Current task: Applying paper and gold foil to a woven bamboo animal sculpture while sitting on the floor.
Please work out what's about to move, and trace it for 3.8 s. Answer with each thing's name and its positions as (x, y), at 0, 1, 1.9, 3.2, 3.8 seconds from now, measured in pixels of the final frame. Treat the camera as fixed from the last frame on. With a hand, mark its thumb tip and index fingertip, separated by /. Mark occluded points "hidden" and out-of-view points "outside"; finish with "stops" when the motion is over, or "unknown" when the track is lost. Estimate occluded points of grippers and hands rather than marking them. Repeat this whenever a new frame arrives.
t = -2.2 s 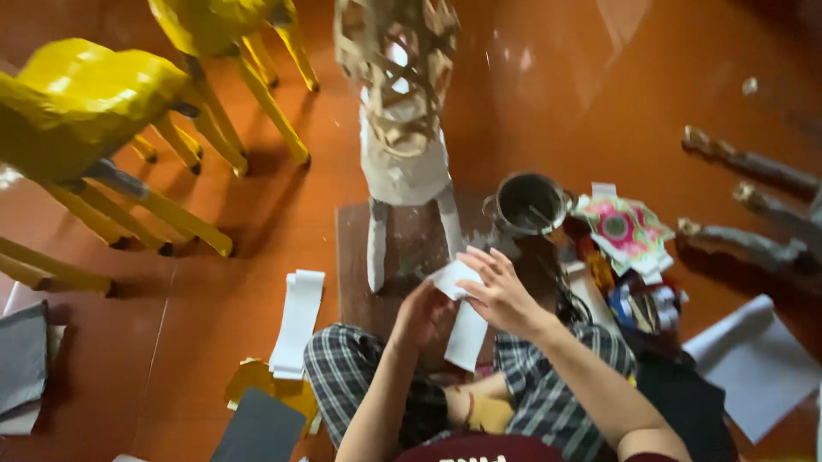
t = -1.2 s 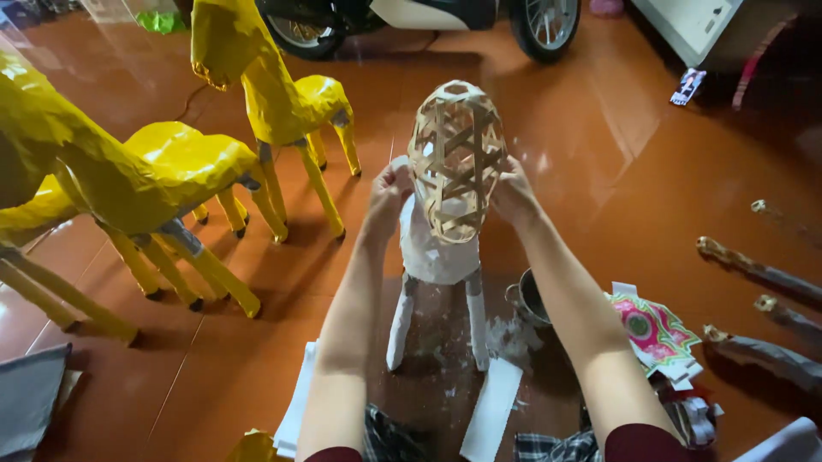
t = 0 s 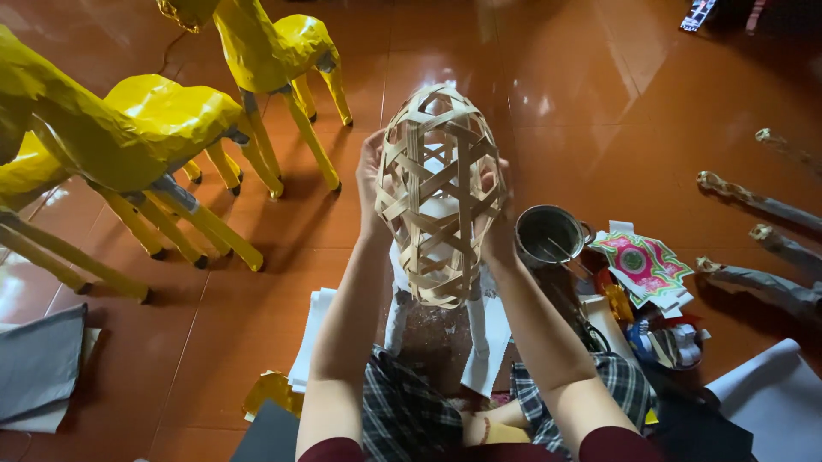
woven bamboo animal sculpture with white paper body: (438, 237) (429, 237) (441, 214) stops
left hand: (410, 157)/(393, 125) (384, 154)/(394, 135) (370, 252)/(363, 214) (361, 348)/(363, 344) (214, 424)/(205, 417)
right hand: (487, 177)/(484, 156) (487, 143)/(476, 134) (476, 243)/(472, 217) (540, 320)/(540, 310) (503, 325)/(502, 319)

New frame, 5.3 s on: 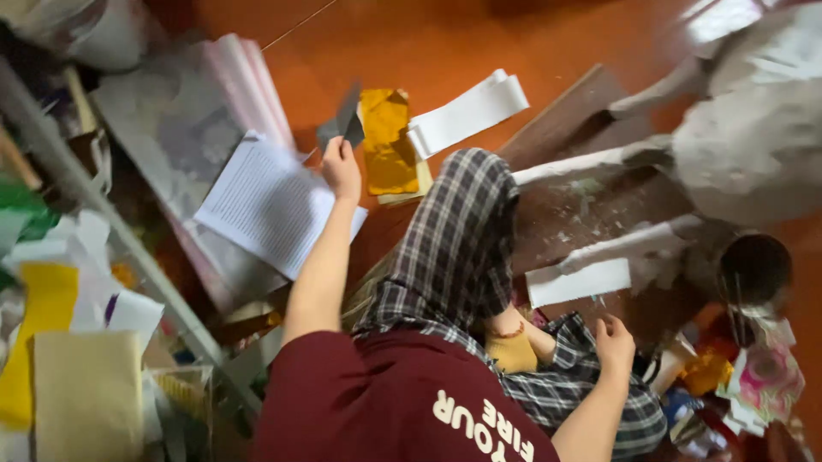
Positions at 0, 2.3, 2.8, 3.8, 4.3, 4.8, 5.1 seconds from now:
gold foil sheet: (388, 141) hidden (423, 157) (722, 252) outside outside outside
dark gray paper sheet: (342, 123) outside outside stops
right hand: (598, 322)/(603, 317) outside (681, 326)/(693, 310) outside outside outside outside

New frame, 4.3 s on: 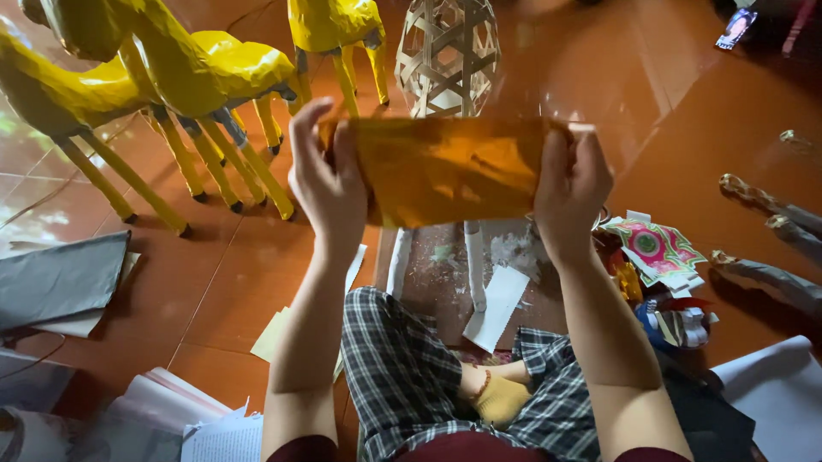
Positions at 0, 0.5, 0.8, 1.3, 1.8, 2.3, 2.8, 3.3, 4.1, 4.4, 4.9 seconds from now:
woven bamboo animal sculpture with white paper body: (446, 109) (446, 109) (446, 109) (446, 109) (446, 109) (446, 109) (446, 109) (429, 150) (413, 131) (409, 115) (385, 108)
gold foil sheet: (447, 169) (450, 140) (446, 132) (441, 132) (477, 124) (492, 124) (475, 132) (448, 131) (421, 92) (417, 97) (392, 112)
left hand: (339, 123)/(326, 104) (367, 96)/(367, 83) (389, 94)/(390, 87) (409, 101)/(410, 86) (435, 99)/(423, 84) (439, 96)/(423, 72) (466, 85)/(485, 76) (430, 81)/(445, 115) (394, 50)/(421, 48) (383, 54)/(412, 62) (352, 70)/(382, 68)
right hand: (554, 134)/(549, 147) (537, 111)/(555, 72) (519, 110)/(528, 74) (472, 114)/(482, 82) (501, 121)/(504, 96) (529, 120)/(507, 114) (517, 115)/(486, 100) (490, 124)/(465, 129) (456, 133)/(463, 92) (415, 141)/(442, 88) (401, 145)/(424, 95)

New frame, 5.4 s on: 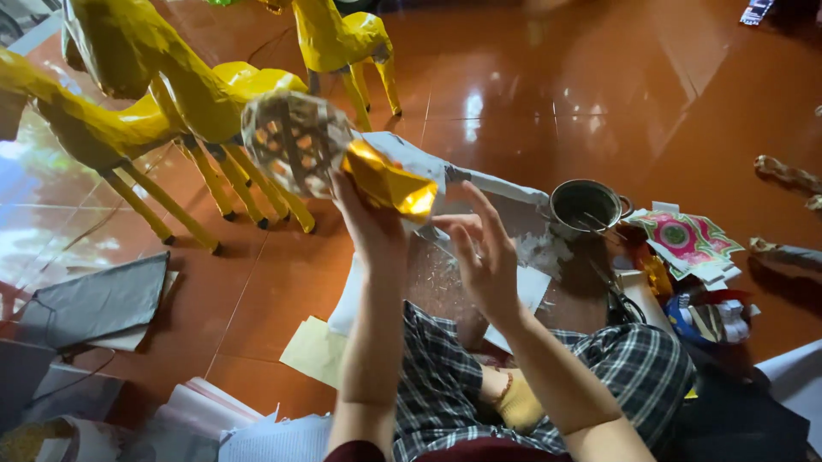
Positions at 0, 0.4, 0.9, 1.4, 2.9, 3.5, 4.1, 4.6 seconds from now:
woven bamboo animal sculpture with white paper body: (366, 164) (371, 200) (373, 208) (374, 208) (369, 209) (364, 207) stops
gold foil sheet: (389, 182) (418, 241) (415, 250) (416, 256) (412, 244) (413, 243) (403, 238) (404, 238)
left hand: (336, 169)/(358, 157) (364, 245)/(381, 217) (361, 263)/(392, 232) (368, 275)/(398, 236) (374, 264)/(397, 229) (376, 252)/(393, 226) (362, 256)/(379, 232) (361, 257)/(381, 231)
right hand: (446, 226)/(459, 183) (458, 242)/(491, 185) (432, 303)/(442, 227) (440, 286)/(435, 284) (427, 286)/(432, 285) (429, 301)/(421, 296) (418, 256)/(417, 246) (392, 248)/(417, 202)

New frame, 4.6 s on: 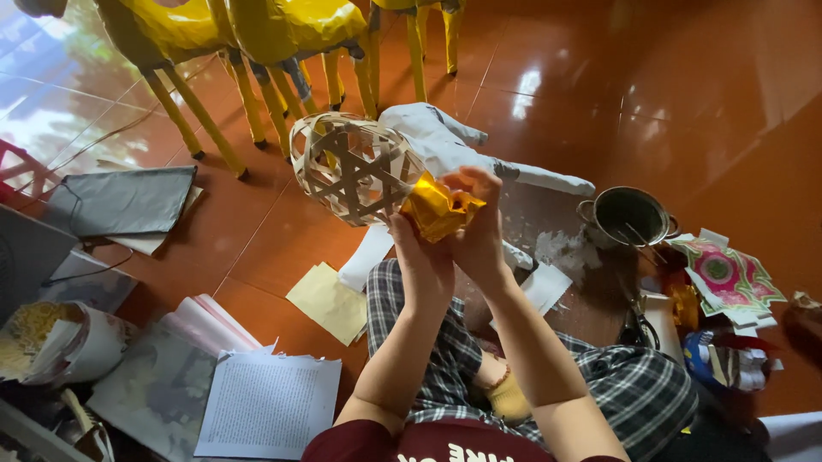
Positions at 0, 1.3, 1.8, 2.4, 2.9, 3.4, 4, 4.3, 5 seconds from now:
woven bamboo animal sculpture with white paper body: (403, 159) (401, 162) (400, 158) (405, 160) (402, 149) (466, 139) (501, 152) (515, 150) (513, 141)
gold foil sheet: (439, 208) (426, 204) (430, 199) (430, 205) (420, 158) (468, 128) (510, 132) (524, 136) (521, 131)
left hand: (390, 220)/(415, 194) (386, 215)/(413, 191) (392, 215)/(422, 184) (401, 214)/(419, 193) (382, 159)/(384, 137) (437, 98)/(477, 96) (496, 106)/(527, 107) (516, 106)/(540, 109) (511, 102)/(529, 110)
right hand: (425, 216)/(463, 171) (449, 216)/(452, 217) (458, 227)/(454, 205) (441, 203)/(422, 169) (455, 196)/(461, 149) (475, 190)/(460, 162) (504, 175)/(506, 177) (510, 177)/(515, 182) (489, 189)/(495, 158)

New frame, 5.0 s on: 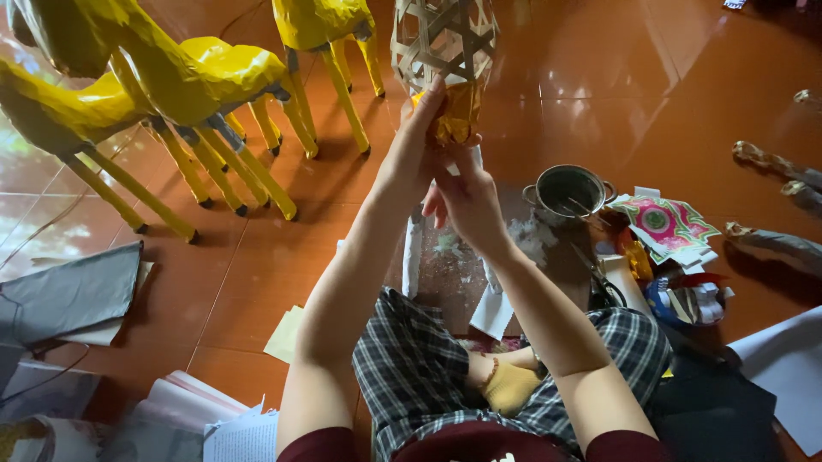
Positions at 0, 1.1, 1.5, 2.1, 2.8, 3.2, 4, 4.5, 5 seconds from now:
woven bamboo animal sculpture with white paper body: (446, 122) (447, 122) (448, 125) (447, 129) (453, 131) (444, 138) (442, 145) (447, 144) (440, 141)
gold foil sheet: (451, 113) (452, 112) (454, 116) (455, 115) (460, 116) (450, 120) (448, 126) (445, 138) (438, 128)
left hand: (435, 86)/(454, 95) (436, 85)/(448, 92) (438, 87)/(451, 93) (438, 86)/(449, 92) (436, 94)/(456, 90) (418, 153)/(434, 128) (418, 202)/(418, 184) (442, 181)/(410, 129) (434, 163)/(398, 108)
right hand: (435, 170)/(435, 142) (444, 159)/(440, 146) (446, 160)/(448, 150) (461, 161)/(464, 137) (488, 139)/(496, 138) (490, 67)/(484, 43) (542, 182)/(531, 176) (456, 162)/(466, 111) (466, 156)/(456, 109)

